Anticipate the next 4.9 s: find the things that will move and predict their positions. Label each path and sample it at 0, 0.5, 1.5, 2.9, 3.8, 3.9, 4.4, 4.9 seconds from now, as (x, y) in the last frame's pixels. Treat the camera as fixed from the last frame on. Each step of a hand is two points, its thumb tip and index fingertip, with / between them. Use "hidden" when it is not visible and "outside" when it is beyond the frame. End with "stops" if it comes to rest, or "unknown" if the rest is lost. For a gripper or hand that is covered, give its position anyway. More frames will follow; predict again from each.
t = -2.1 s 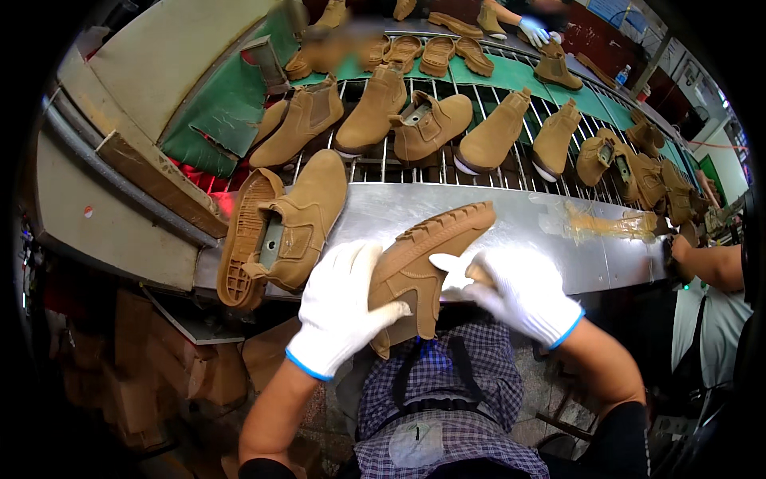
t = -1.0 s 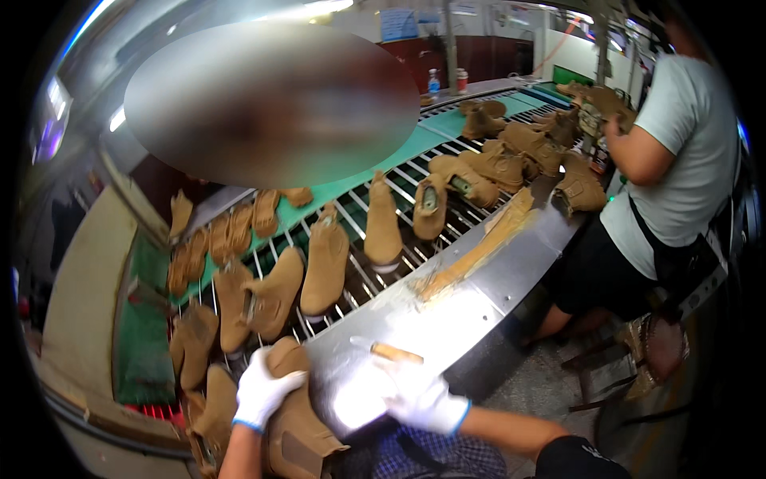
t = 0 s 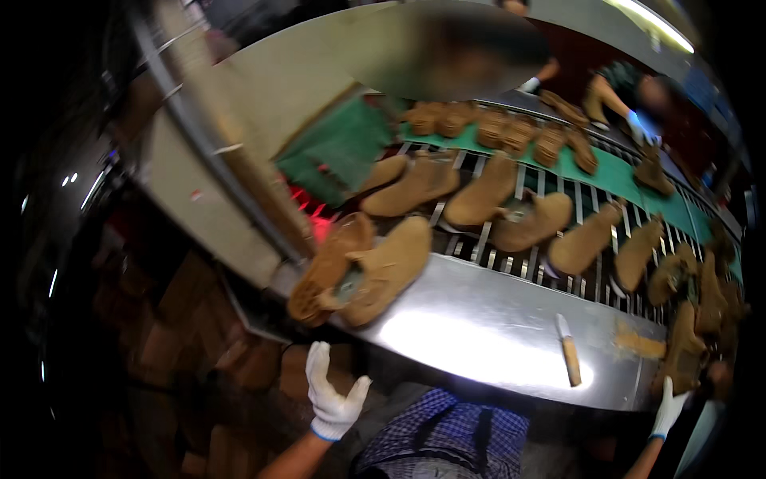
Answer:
tan suede boot upper: (385, 273) (393, 271) (537, 406) (492, 478) (492, 476) (492, 478) (499, 476) (517, 446)
brown rubber sole: (326, 268) (326, 268) (398, 341) (498, 420) (521, 423) (521, 424) (526, 424) (545, 386)
left hand: (364, 380)/(320, 348) (384, 298)/(369, 270) (421, 352)/(419, 308) (533, 385)/(543, 396) (560, 409)/(557, 419) (562, 409)/(559, 420) (563, 408)/(564, 421) (565, 361)/(578, 378)
right hand: (670, 378)/(681, 377) (432, 388)/(428, 374) (564, 410)/(531, 401) outside/(489, 472) outside/(491, 467) outside/(493, 466) outside/(498, 464) (541, 457)/(519, 437)

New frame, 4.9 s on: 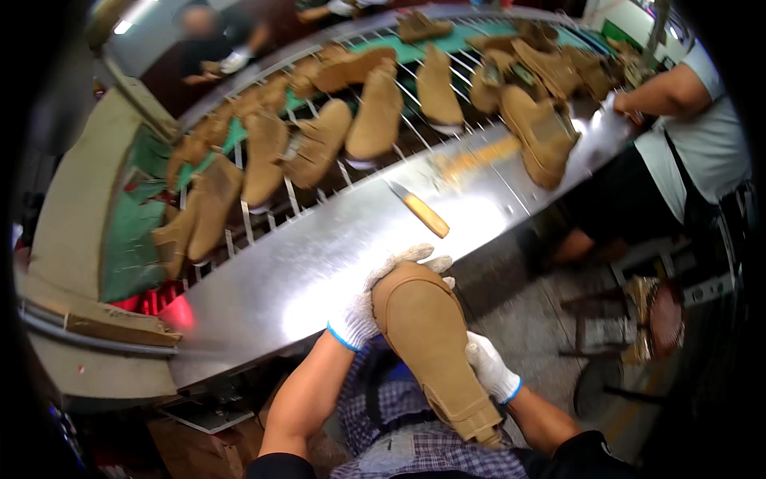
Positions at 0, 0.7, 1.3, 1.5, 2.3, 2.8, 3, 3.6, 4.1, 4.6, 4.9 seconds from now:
tan suede boot upper: (437, 350) (356, 361) (416, 366) (399, 370) (358, 396) (357, 398) (356, 391) (351, 399) (343, 396) (344, 394) (344, 384)
brown rubber sole: (395, 285) (352, 302) (377, 356) (358, 367) (353, 318) (407, 377) (402, 380) (376, 340) (357, 330) (357, 333) (349, 319)
left hand: (387, 250)/(429, 250) (295, 293)/(319, 279) (355, 277)/(381, 251) (347, 284)/(362, 257) (349, 360)/(335, 298) (354, 337)/(340, 282) (356, 336)/(351, 287) (343, 336)/(337, 288) (331, 299)/(329, 296) (343, 325)/(331, 295) (318, 293)/(322, 280)
right hand: (467, 345)/(438, 338) (417, 254)/(414, 211) (429, 348)/(440, 316) (429, 349)/(423, 324) (394, 337)/(377, 314) (340, 297)/(354, 282) (352, 312)/(354, 293) (371, 365)/(380, 307) (381, 348)/(363, 308) (379, 369)/(360, 320) (377, 383)/(365, 333)

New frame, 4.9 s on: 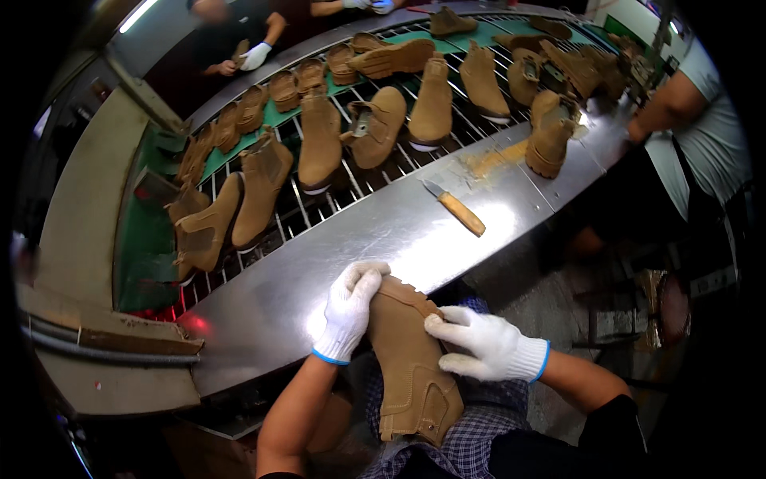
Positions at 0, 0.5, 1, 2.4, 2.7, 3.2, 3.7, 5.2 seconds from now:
tan suede boot upper: (410, 365) (415, 366) (419, 371) (298, 364) (286, 276) (276, 341) (282, 317) (359, 267)
brown rubber sole: (413, 299) (452, 347) (390, 287) (291, 303) (351, 195) (340, 230) (312, 247) (378, 243)
left hand: (381, 276)/(381, 264) (385, 273)/(385, 255) (409, 349)/(383, 288) (267, 395)/(248, 343) (297, 330)/(241, 245) (276, 392)/(221, 329) (311, 365)/(248, 296) (381, 330)/(310, 267)
right hand: (443, 361)/(430, 312) (395, 298)/(409, 290) (415, 303)/(402, 271) (372, 253)/(328, 230) (353, 294)/(327, 223) (386, 189)/(327, 193) (343, 258)/(292, 195) (405, 271)/(382, 229)

